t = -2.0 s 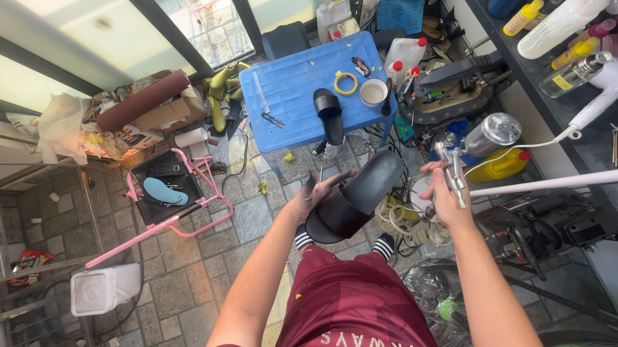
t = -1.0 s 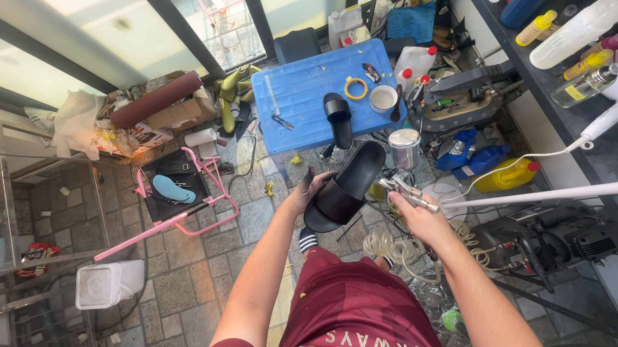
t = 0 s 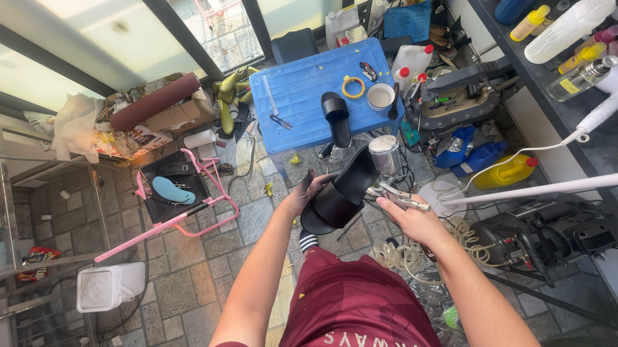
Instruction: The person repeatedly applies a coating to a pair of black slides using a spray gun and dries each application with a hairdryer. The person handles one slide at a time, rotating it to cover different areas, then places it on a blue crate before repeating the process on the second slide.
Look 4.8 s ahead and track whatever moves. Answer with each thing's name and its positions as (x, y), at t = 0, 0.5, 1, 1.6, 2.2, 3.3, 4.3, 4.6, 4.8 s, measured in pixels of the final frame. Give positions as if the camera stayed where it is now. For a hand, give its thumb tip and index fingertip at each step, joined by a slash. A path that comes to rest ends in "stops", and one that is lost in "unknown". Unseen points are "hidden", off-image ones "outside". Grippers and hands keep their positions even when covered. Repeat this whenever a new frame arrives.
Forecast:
metal spray gun with paint cup: (389, 183) (396, 183) (421, 172) (406, 181) (393, 192) (398, 181) (395, 186) (388, 192) (388, 191)
right hand: (379, 200)/(384, 211) (385, 199)/(390, 211) (406, 187)/(409, 194) (400, 200)/(403, 204) (386, 211)/(397, 227) (388, 198)/(390, 199) (388, 205)/(394, 215) (380, 211)/(390, 225) (381, 211)/(388, 221)

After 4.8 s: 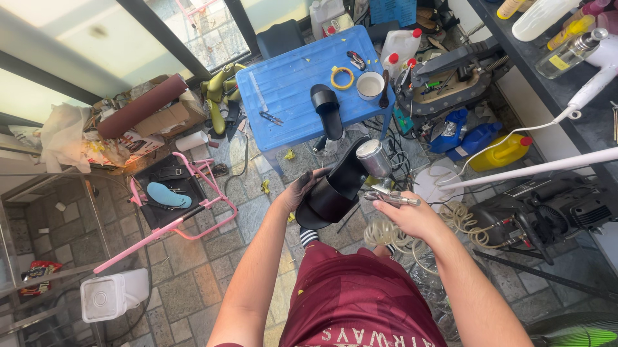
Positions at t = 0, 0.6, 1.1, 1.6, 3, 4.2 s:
black slide sandal: (334, 186) (338, 187) (341, 188) (339, 188) (344, 189) (363, 204)
metal spray gun with paint cup: (382, 183) (407, 163) (397, 167) (392, 170) (406, 176) (516, 214)
left hand: (307, 171)/(332, 169) (306, 171)/(334, 171) (308, 172)/(335, 172) (306, 172)/(336, 172) (312, 171)/(338, 173) (332, 177)/(358, 189)
right hand: (376, 204)/(384, 212) (394, 179)/(399, 188) (383, 187)/(390, 196) (380, 188)/(383, 188) (392, 194)/(399, 202) (475, 228)/(488, 222)

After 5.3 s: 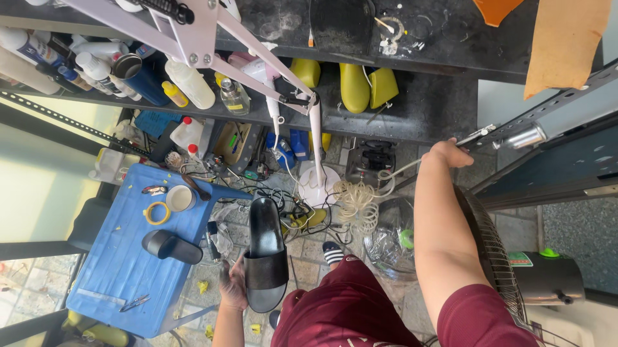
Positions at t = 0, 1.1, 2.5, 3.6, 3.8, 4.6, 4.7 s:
black slide sandal: (266, 254) (238, 263) (197, 285) (204, 296) (203, 294) (188, 290) (187, 290)
metal spray gun with paint cup: (494, 136) (442, 135) hidden hidden hidden hidden hidden
pink hair dryer: (264, 79) (264, 79) hidden (182, 273) (184, 275) (162, 255) (162, 257)
left hand: (222, 263)/(254, 246) (195, 289)/(230, 254) (168, 330)/(189, 282) (206, 328)/(195, 285) (212, 323)/(193, 284) (156, 327)/(180, 275) (157, 328)/(179, 275)
right hand: (454, 143)/(461, 151) (406, 137)/(434, 137) (303, 72)/(309, 69) (233, 253)/(215, 236) (231, 255)/(214, 239) (211, 244)/(195, 226) (211, 245)/(193, 226)

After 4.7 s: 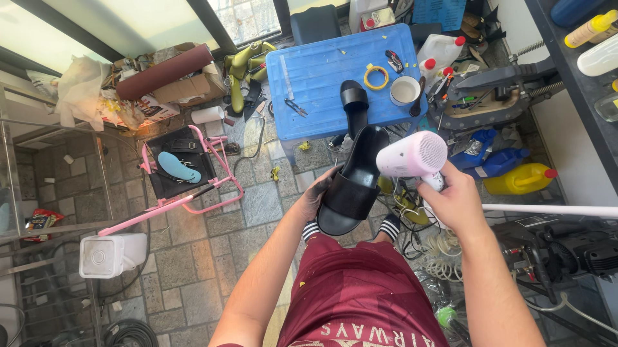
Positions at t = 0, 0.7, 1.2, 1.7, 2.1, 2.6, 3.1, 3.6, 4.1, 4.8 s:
pink hair dryer: (415, 158) (409, 169) (411, 167) (410, 158) (410, 147) (409, 146) (410, 147) (411, 147) (416, 144) (403, 155)
left hand: (326, 180)/(350, 163) (338, 196)/(347, 166) (340, 198)/(350, 168) (342, 200)/(350, 169) (340, 199)/(349, 168) (338, 198)/(349, 168) (338, 196)/(345, 167) (338, 200)/(347, 169) (338, 199)/(348, 168) (334, 192)/(344, 165)
right hand: (419, 183)/(425, 158) (416, 191)/(420, 168) (416, 190)/(421, 166) (406, 183)/(415, 161) (405, 173)/(412, 156) (406, 172)/(413, 154) (409, 175)/(413, 158) (407, 171)/(413, 158) (411, 172)/(415, 158) (398, 182)/(401, 164)

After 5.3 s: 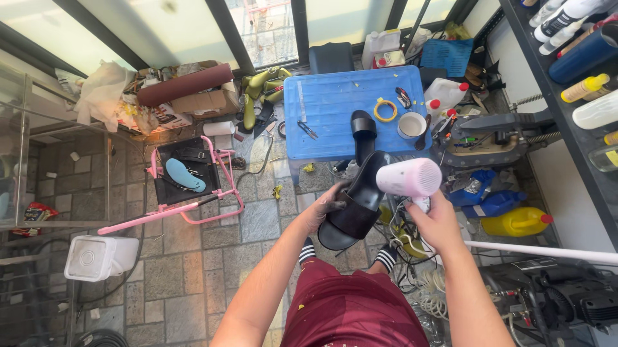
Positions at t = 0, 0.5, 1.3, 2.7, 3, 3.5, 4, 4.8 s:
pink hair dryer: (410, 180) (418, 173) (407, 163) (403, 164) (402, 163) (379, 173) (388, 174) (387, 179)
left hand: (344, 207)/(353, 181) (348, 217)/(340, 173) (339, 204)/(334, 165) (345, 212)/(333, 170) (344, 211)/(333, 169) stops
right hand: (409, 204)/(416, 187) (414, 201)/(425, 181) (405, 193)/(419, 180) (413, 190)/(422, 176) (411, 188)/(419, 175) (394, 199)/(398, 185) (401, 203)/(408, 184) (401, 206)/(407, 186)

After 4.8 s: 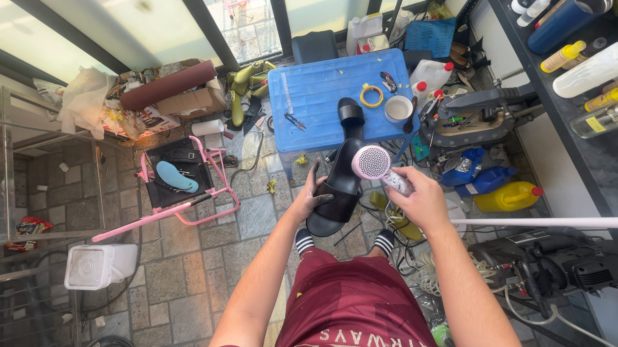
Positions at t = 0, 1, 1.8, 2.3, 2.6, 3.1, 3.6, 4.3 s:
black slide sandal: (337, 189) (337, 187) (337, 188) (340, 187) (343, 188) (358, 197) (376, 196) (374, 183)
pink hair dryer: (374, 165) (374, 162) (376, 165) (384, 165) (387, 158) (563, 157) outside outside
left hand: (334, 199)/(317, 158) (334, 197)/(318, 156) (330, 198)/(319, 157) (338, 201)/(319, 158) (343, 203)/(320, 161) (344, 209)/(347, 178) (363, 208)/(361, 178) (391, 211)/(354, 173)
right hand: (388, 191)/(394, 170) (387, 188)/(392, 169) (389, 194)/(397, 174) (394, 192)/(399, 173) (397, 182)/(401, 164) (528, 180)/(530, 180) (597, 174)/outside (433, 222)/(418, 203)

